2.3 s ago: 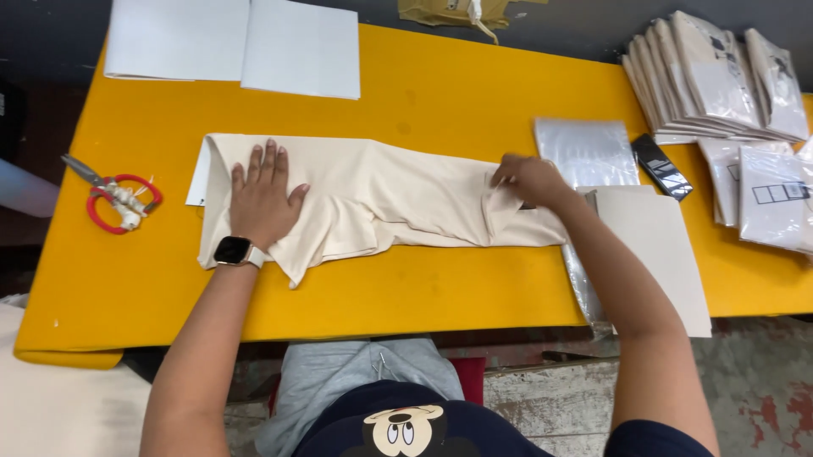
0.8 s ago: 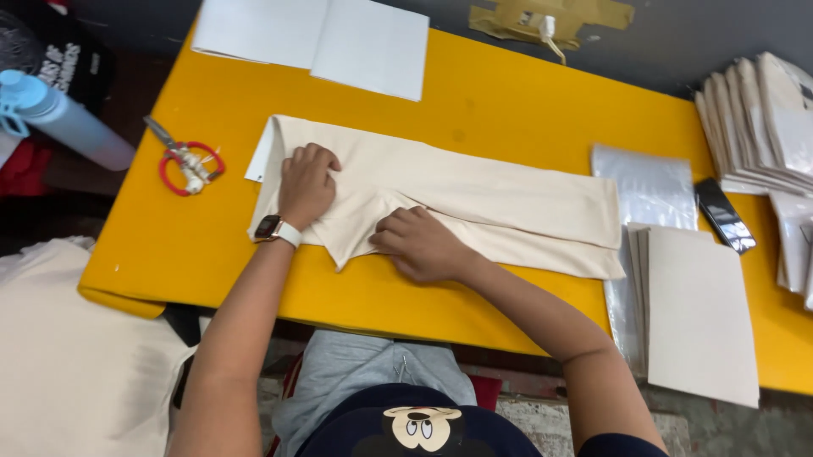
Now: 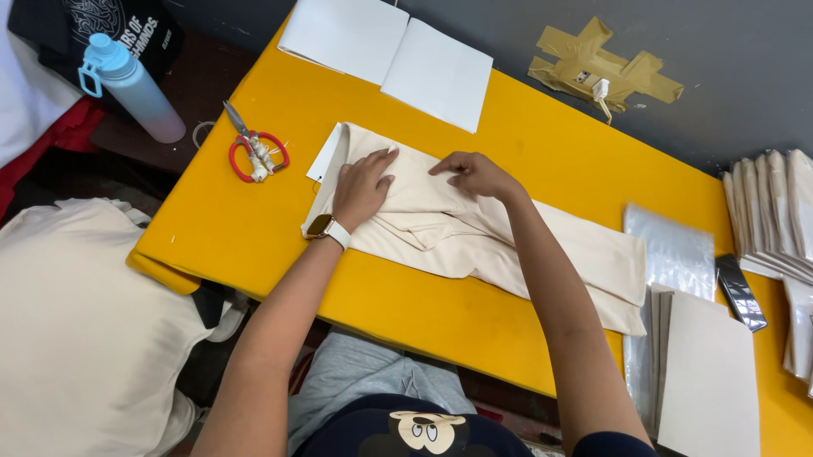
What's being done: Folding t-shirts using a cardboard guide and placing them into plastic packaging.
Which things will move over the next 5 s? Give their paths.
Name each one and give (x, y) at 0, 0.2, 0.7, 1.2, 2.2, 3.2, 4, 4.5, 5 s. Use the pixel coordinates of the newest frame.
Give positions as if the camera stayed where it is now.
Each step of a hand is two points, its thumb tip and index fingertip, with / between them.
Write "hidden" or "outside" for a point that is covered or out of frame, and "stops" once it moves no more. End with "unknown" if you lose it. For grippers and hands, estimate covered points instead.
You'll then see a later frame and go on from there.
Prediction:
cream t-shirt: (467, 228) (476, 230) (487, 231) (489, 232) (490, 242) (494, 240) (492, 237) (491, 234) (479, 231)
left hand: (389, 179)/(400, 152) (386, 181)/(387, 146) (374, 127)/(366, 130) (316, 200)/(285, 190) (310, 233)/(307, 228) (310, 219)/(308, 230) (313, 235)/(304, 230) (423, 192)/(419, 167) (416, 202)/(410, 171)
right hand: (449, 180)/(435, 170) (408, 184)/(398, 174) (379, 199)/(381, 172) (380, 200)/(383, 171) (381, 204)/(382, 178) (381, 204)/(382, 178) (382, 203)/(383, 178) (382, 210)/(381, 187) (576, 277)/(596, 252)

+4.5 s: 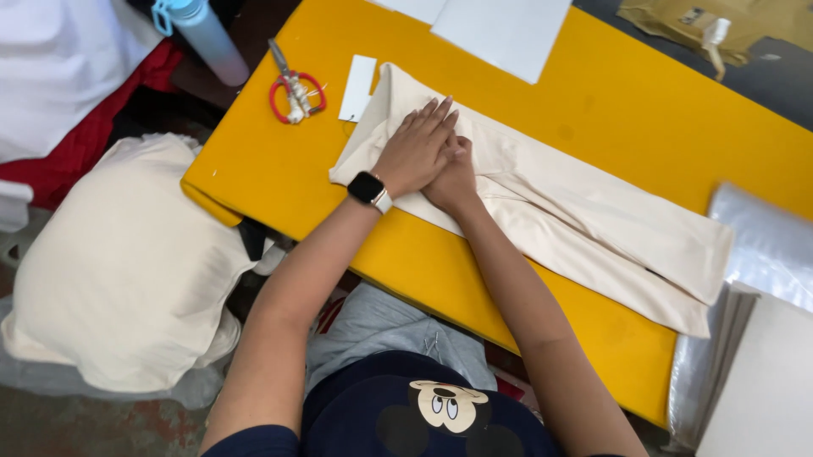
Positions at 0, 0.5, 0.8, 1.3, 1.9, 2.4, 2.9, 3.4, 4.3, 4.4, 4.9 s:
cream t-shirt: (527, 197) (515, 193) (516, 189) (517, 194) (514, 202) (508, 191) (509, 192) (509, 193) (517, 192) (518, 195) (510, 198)
left hand: (453, 142)/(454, 115) (447, 154)/(445, 119) (459, 201)/(466, 183) (482, 258)/(495, 249) (519, 221)/(534, 207) (542, 248)/(558, 228) (540, 254)/(554, 227) (527, 261)/(522, 261) (540, 250)/(554, 206) (542, 239)/(559, 200) (465, 161)/(460, 121)
right hand: (411, 160)/(414, 136) (626, 259)/(657, 232) (682, 327)/(684, 310) (681, 336)/(673, 320) (709, 274)/(707, 264) (694, 253)/(713, 258) (725, 270)/(745, 270) (716, 289)/(735, 275) (729, 201)/(733, 196) (745, 263)/(744, 256) (696, 281)/(732, 298)

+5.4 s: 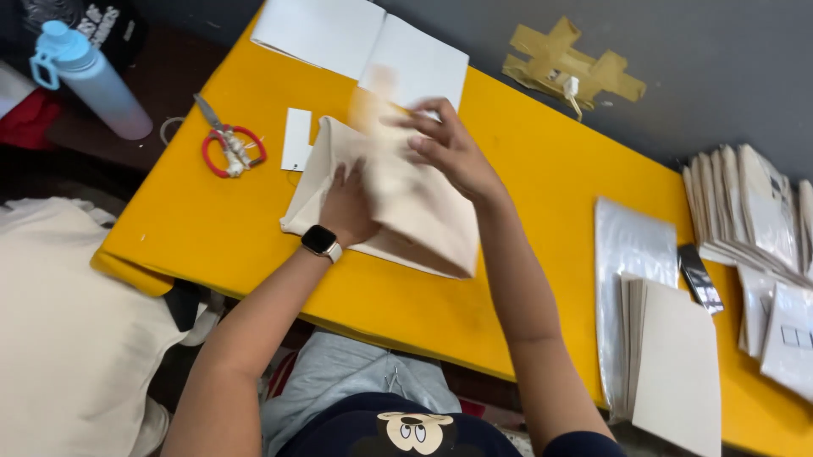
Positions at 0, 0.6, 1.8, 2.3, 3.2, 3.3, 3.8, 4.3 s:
cream t-shirt: (394, 197) (348, 182) (455, 251) (460, 253) (459, 250) (459, 250) (460, 247) (458, 253)
left hand: (398, 202)/(383, 169) (366, 167)/(370, 147) (421, 185)/(417, 184) (475, 241)/(467, 206) (416, 195)/(409, 184) (414, 187)/(406, 179) (421, 190)/(415, 193) (421, 190)/(413, 185)
right hand: (425, 138)/(431, 114) (458, 184)/(459, 175) (507, 200)/(513, 203) (481, 206)/(484, 185) (510, 215)/(513, 210) (512, 215)/(514, 210) (514, 206)/(512, 209) (521, 211)/(524, 204)

